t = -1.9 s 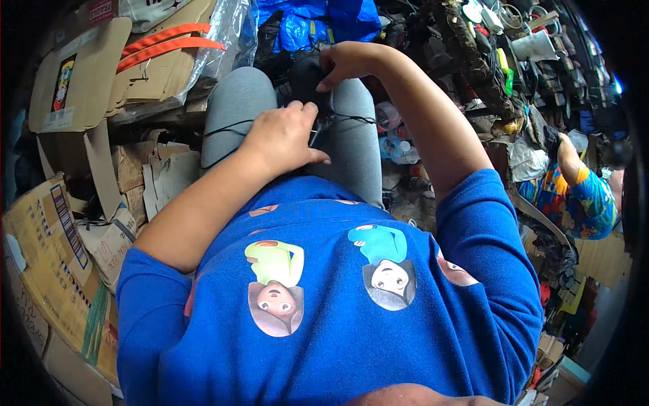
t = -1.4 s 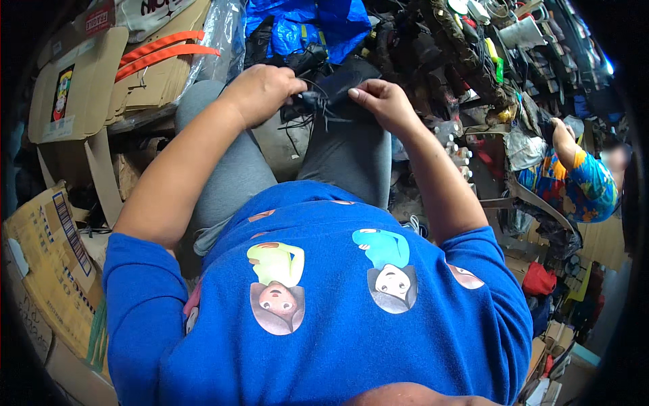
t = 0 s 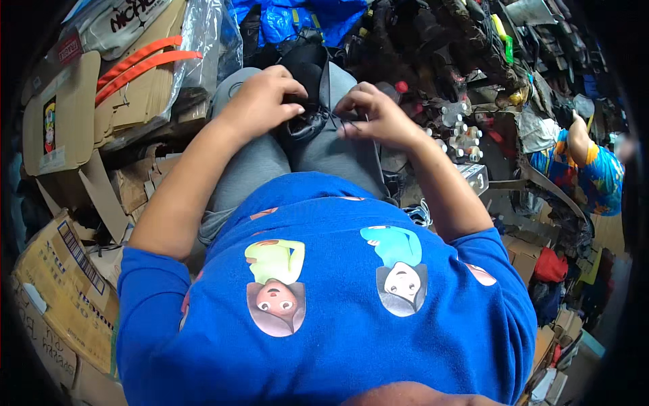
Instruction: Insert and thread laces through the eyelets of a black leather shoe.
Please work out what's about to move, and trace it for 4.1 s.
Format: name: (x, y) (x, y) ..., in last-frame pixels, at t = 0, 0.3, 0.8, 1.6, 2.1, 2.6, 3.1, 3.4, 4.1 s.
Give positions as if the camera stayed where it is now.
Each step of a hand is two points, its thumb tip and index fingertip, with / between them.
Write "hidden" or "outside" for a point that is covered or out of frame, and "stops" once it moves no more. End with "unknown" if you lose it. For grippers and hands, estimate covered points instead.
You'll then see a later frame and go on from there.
black shoelace: (333, 119) (346, 100) (332, 105) (309, 97) (341, 114) (341, 114) (339, 111) (339, 119) (326, 105)
left hand: (293, 104)/(295, 95) (299, 106)/(300, 97) (277, 80)/(285, 69) (182, 90)/(193, 85) (318, 145)/(307, 116) (323, 126)/(310, 110) (333, 98)/(328, 68) (321, 90)/(322, 68) (321, 93)/(329, 87)
right hand: (342, 119)/(341, 98) (373, 75)/(377, 77) (358, 101)/(363, 101) (405, 121)/(398, 105) (328, 81)/(331, 62) (329, 74)/(341, 62) (345, 123)/(355, 120) (362, 116)/(352, 106) (351, 116)/(339, 105)

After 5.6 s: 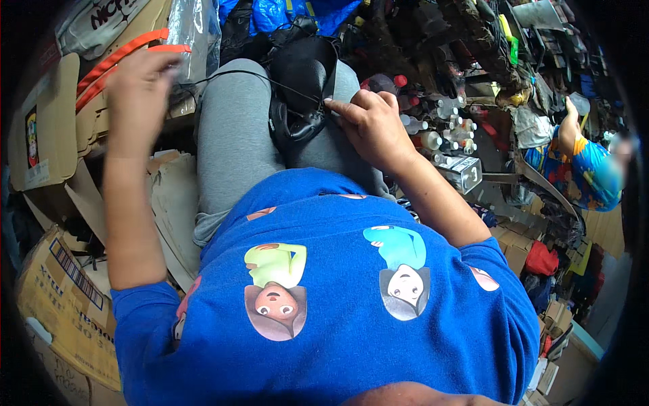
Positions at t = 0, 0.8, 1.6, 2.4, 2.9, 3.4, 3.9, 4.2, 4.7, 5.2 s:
black shoelace: (304, 96) (318, 105) (320, 104) (320, 106) (322, 105) (332, 112) (336, 109) (316, 102) (320, 100) (316, 105)
left hand: (165, 71)/(176, 57) (288, 99)/(300, 92) (294, 101)/(303, 96) (302, 106)/(298, 95) (288, 101)/(279, 97) (303, 99)/(301, 94) (298, 99)/(300, 96) (287, 100)/(290, 98) (212, 146)/(217, 136) (289, 99)/(291, 89)
right hand: (345, 121)/(328, 106) (350, 104)/(330, 98) (346, 108)/(329, 101) (329, 109)/(323, 96) (342, 104)/(345, 104) (347, 126)/(354, 120) (365, 85)/(368, 77) (338, 103)/(331, 97) (355, 104)/(351, 100) (346, 103)/(346, 99)

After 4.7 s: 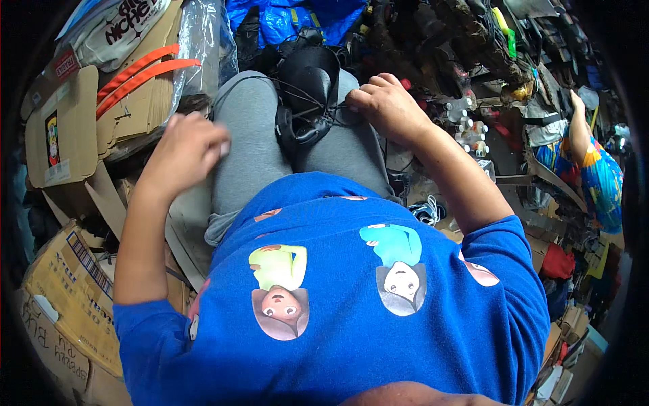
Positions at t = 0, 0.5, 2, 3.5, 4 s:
black leather shoe upper: (306, 96) (306, 97) (290, 99) stops
black shoelace: (316, 105) (318, 107) (303, 120) (307, 103) (301, 104)
left hand: (222, 150)/(226, 142) (293, 107)/(295, 97) (92, 91)/(119, 84) (248, 118)/(239, 126) (145, 147)/(148, 152)
right hand: (357, 109)/(353, 106) (348, 108)/(347, 105) (500, 20)/(481, 19) (342, 116)/(343, 98) (408, 97)/(406, 96)

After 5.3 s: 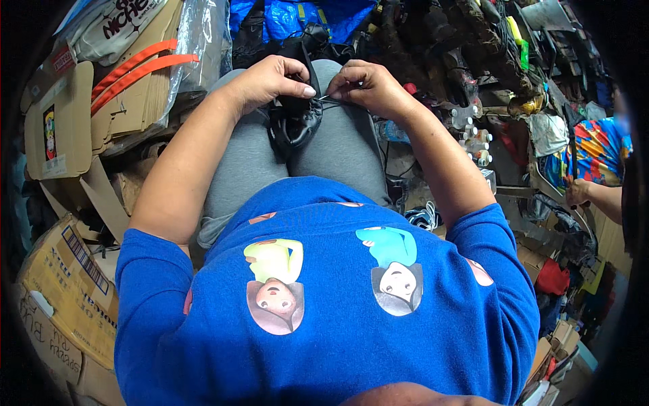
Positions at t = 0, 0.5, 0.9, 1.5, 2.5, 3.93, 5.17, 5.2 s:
black leather shoe upper: (296, 101) (295, 102) (294, 104) (293, 106) (289, 99) (318, 104) (352, 126) (353, 121)
black shoelace: (322, 99) (319, 100) (318, 102) (313, 102) (320, 104) (368, 168) stops
left hand: (312, 95)/(307, 92) (309, 92)/(304, 90) (307, 99)/(316, 94) (297, 101)/(307, 88) (214, 62)/(215, 87) (315, 151)/(303, 140) (317, 170)/(328, 147) (319, 168)/(330, 145)
right hand: (336, 97)/(330, 91) (331, 99)/(326, 92) (335, 107)/(325, 101) (327, 106)/(324, 102) (396, 63)/(393, 92) (336, 95)/(353, 89) (346, 19)/(346, 17) (344, 21)/(344, 19)

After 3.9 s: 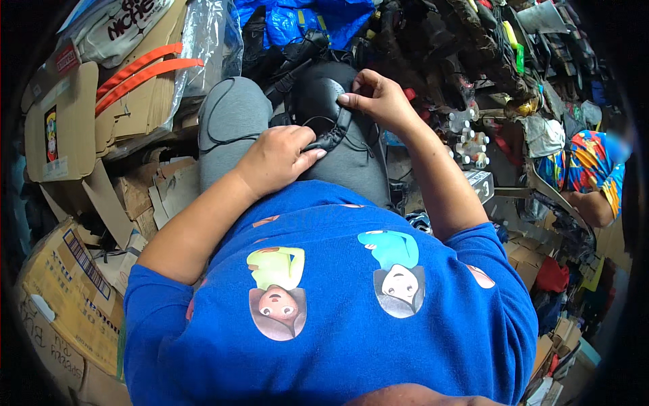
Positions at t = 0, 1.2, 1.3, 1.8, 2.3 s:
black leather shoe upper: (322, 110) (356, 131) (357, 126) (333, 92) (334, 81)
black leather shoe upper: hidden (321, 75) (321, 75) (321, 75) (334, 49)
left hand: (320, 156)/(309, 144) (322, 174)/(333, 152) (324, 172)/(335, 149) (313, 138)/(317, 113) (311, 126)/(314, 104)
right hand: (339, 100)/(356, 95) (350, 27)/(348, 24) (347, 29)/(347, 26) (314, 48)/(308, 47) (348, 33)/(352, 27)

